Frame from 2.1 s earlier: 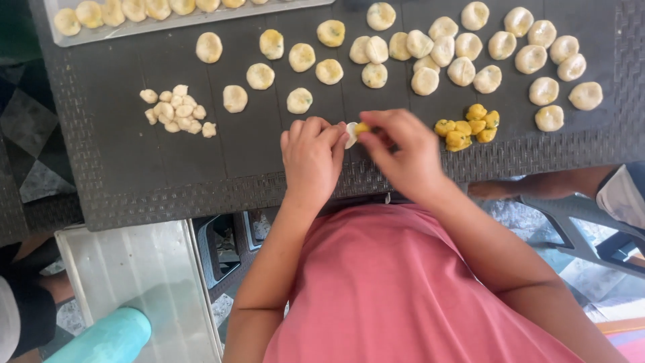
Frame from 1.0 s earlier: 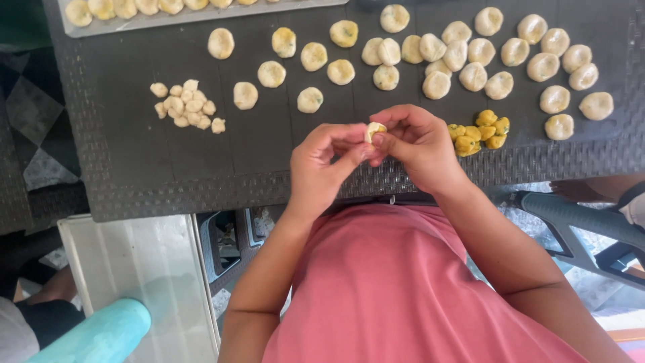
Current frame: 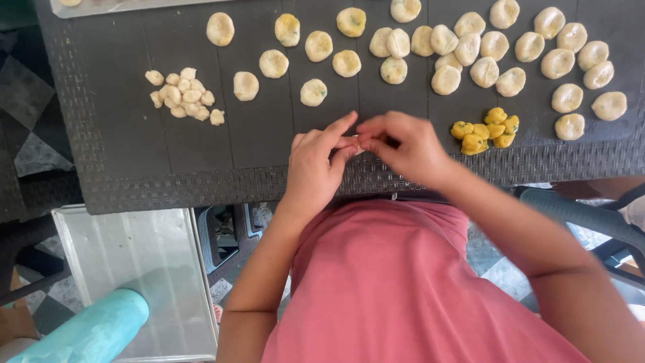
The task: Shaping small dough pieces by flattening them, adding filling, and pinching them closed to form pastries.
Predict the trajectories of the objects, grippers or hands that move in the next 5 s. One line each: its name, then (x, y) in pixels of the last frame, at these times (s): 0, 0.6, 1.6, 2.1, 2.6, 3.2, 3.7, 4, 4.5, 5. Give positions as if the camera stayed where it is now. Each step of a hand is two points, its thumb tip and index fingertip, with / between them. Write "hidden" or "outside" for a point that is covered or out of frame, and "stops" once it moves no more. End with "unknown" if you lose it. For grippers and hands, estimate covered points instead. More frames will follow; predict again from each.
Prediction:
dough wrapper shaped into a yellow-stained pastry: (356, 144) (356, 148) (366, 120) (368, 88) (373, 93) (344, 150) (341, 146) (337, 145) stops
small white dough lump: (217, 117) (217, 117) (208, 116) (373, 160) (414, 116) stops
left hand: (357, 146)/(354, 117) (350, 161)/(338, 122) (218, 117)/(200, 118) (368, 167)/(369, 155) (373, 95)/(371, 81) (345, 154)/(340, 143) (336, 151)/(339, 144) (337, 150)/(334, 137) (333, 148)/(331, 130) (326, 142)/(323, 131)
right hand: (360, 143)/(359, 134) (354, 151)/(352, 115) (375, 133)/(373, 123) (377, 160)/(374, 144) (411, 128)/(410, 121) (353, 156)/(353, 141) (346, 144)/(345, 138) (345, 141)/(346, 138) (347, 142)/(343, 133) (342, 136)/(339, 128)

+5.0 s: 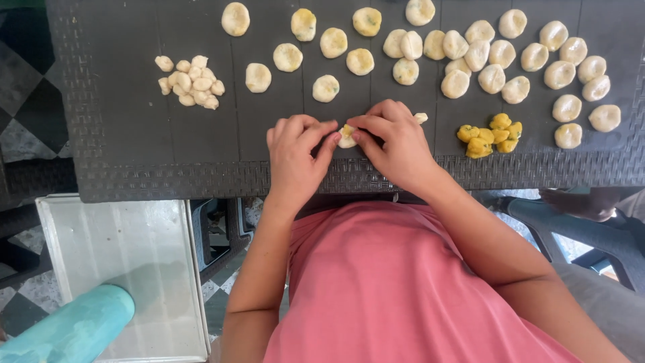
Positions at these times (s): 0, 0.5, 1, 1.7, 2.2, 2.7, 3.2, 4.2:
dough wrapper shaped into a yellow-stained pastry: (347, 136) (348, 143) (348, 139) (349, 141) (354, 138) (353, 135) outside hidden
left hand: (338, 136)/(336, 125) (346, 143)/(342, 136) (344, 154)/(346, 148) (349, 153)/(334, 123) (356, 146)/(346, 137) (358, 139)/(344, 125) outside (303, 83)/(305, 86)
right hand: (355, 131)/(352, 123) (354, 136)/(352, 134) (359, 147)/(351, 143) (345, 147)/(354, 114) (379, 128)/(372, 115) (381, 137)/(372, 114) (389, 159)/(391, 138) (411, 126)/(428, 104)

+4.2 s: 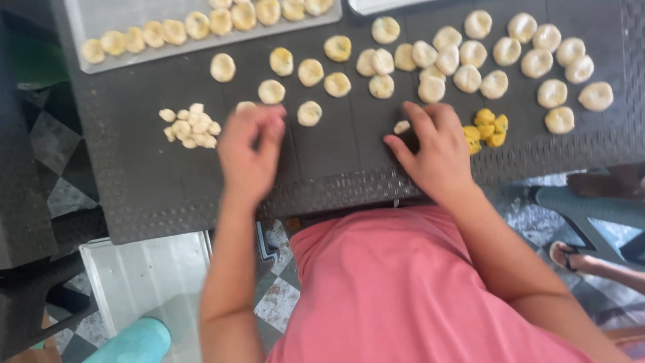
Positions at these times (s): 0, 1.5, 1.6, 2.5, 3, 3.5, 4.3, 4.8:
small white dough lump: (402, 127) hidden hidden (378, 192) (390, 163) (404, 131) stops
small white dough bit: hidden (316, 178) (353, 188) (234, 153) hidden hidden hidden hidden
white dough piece shaped into a pastry: hidden hidden hidden hidden (192, 144) (372, 181) (358, 188) (371, 181)
left hand: (279, 115)/(281, 117) (313, 177)/(313, 168) (350, 192)/(346, 175) (238, 160)/(239, 152) (201, 140)/(196, 137) (359, 186)/(363, 172) (264, 167)/(264, 165) (236, 153)/(222, 144)
right hand: (392, 136)/(403, 114) (366, 163)/(363, 159) (364, 179)/(362, 172) (384, 201)/(382, 190) (384, 167)/(387, 155) (374, 183)/(371, 169) (362, 179)/(356, 182) (372, 174)/(361, 171)

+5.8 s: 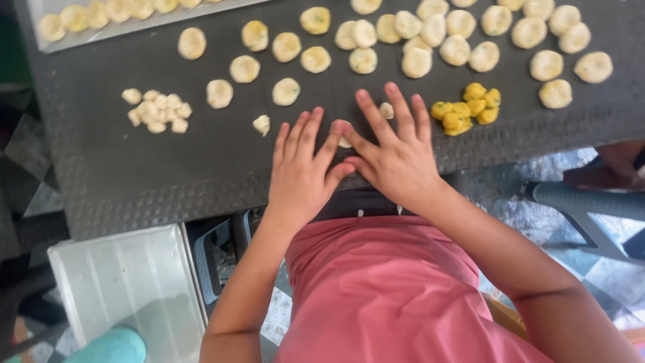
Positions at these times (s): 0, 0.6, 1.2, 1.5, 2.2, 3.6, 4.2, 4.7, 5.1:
white dough piece shaped into a pastry: (345, 135) (347, 131) (344, 137) (340, 141) (333, 131) (338, 148) (338, 122) (314, 46) (314, 46)
white dough piece shaped into a pastry: (261, 124) (261, 124) (261, 124) (261, 124) (261, 124) (261, 124) (263, 123) (303, 132) (337, 140)
yellow filling lump: (488, 115) (486, 117) (342, 135) hidden hidden hidden hidden hidden hidden
left hand: (356, 169)/(340, 125) (357, 176)/(351, 134) (339, 131)/(337, 132) (343, 150)/(337, 133) (338, 147)/(325, 123) (347, 155)/(314, 111) (263, 129)/(264, 124) (331, 150)/(327, 119) (349, 167)/(333, 129)
right hand: (342, 157)/(344, 127) (501, 119)/(496, 95) (351, 151)/(350, 143) (337, 145)/(341, 131) (337, 131)/(332, 124) (329, 150)/(324, 112) (334, 123)/(335, 115) (332, 142)/(333, 132) (344, 154)/(338, 125)

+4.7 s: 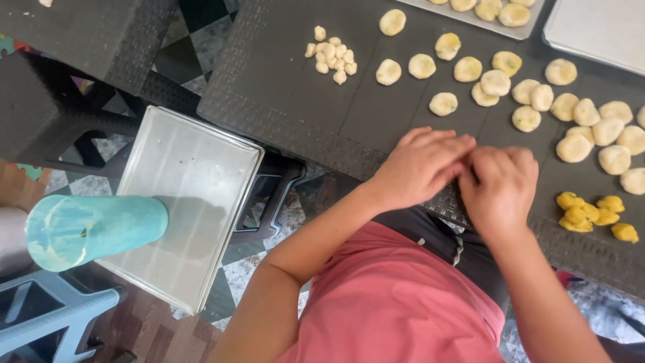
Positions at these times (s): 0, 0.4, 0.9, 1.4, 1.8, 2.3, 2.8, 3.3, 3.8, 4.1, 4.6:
white dough piece shaped into a pastry: (440, 141) (464, 165) (468, 161) (468, 161) (471, 161) (468, 169) (482, 154) (453, 155) (455, 158) (453, 161) (449, 162)
yellow filling lump: (575, 216) (576, 207) (577, 193) (579, 178) hidden hidden hidden hidden hidden hidden hidden
left hand: (459, 169)/(473, 142) (464, 192)/(470, 153) (458, 195)/(473, 161) (461, 173)/(466, 152) (470, 154)/(465, 155) (467, 169)/(476, 159) (486, 163)/(484, 138) (451, 162)/(459, 157) (453, 151)/(467, 131) (446, 160)/(456, 136) (367, 79)/(363, 69)
right hand: (464, 163)/(470, 156) (467, 179)/(479, 153) (559, 209)/(571, 190) (560, 183)/(572, 161) (479, 176)/(476, 165) (464, 168)/(475, 162) (481, 155)/(488, 146) (466, 156)/(463, 147) (455, 152)/(463, 143) (448, 162)/(468, 134) (444, 165)/(457, 148)

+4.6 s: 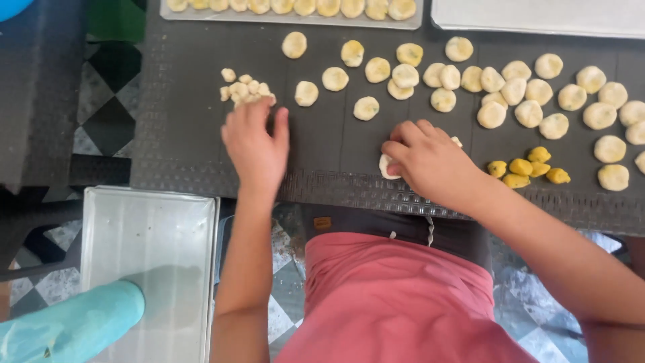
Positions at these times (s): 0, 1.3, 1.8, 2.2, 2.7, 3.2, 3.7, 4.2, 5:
white dough piece shaped into a pastry: (390, 165) (395, 77) stops
white dough piece shaped into a pastry: (264, 100) (409, 159) (410, 165) (413, 163) (421, 177) (410, 159) (393, 167) (386, 167) (368, 157)
yellow filling lump: (497, 168) hidden (428, 157) (407, 166) (406, 165) (405, 164) hidden hidden hidden
left hand: (287, 113)/(279, 106) (405, 203)/(408, 165) (404, 163)/(404, 159) (407, 174)/(407, 160) (407, 180)/(410, 162) (408, 169)/(402, 154) (396, 170)/(392, 151) (391, 181)/(383, 136) (357, 159)/(366, 150)
right hand: (386, 170)/(392, 151) (450, 167)/(458, 138) (429, 164)/(430, 152) (410, 167)/(414, 152) (417, 183)/(421, 161) (406, 167)/(406, 155) (399, 168)/(394, 154) (379, 175)/(387, 140) (392, 140)/(393, 125)

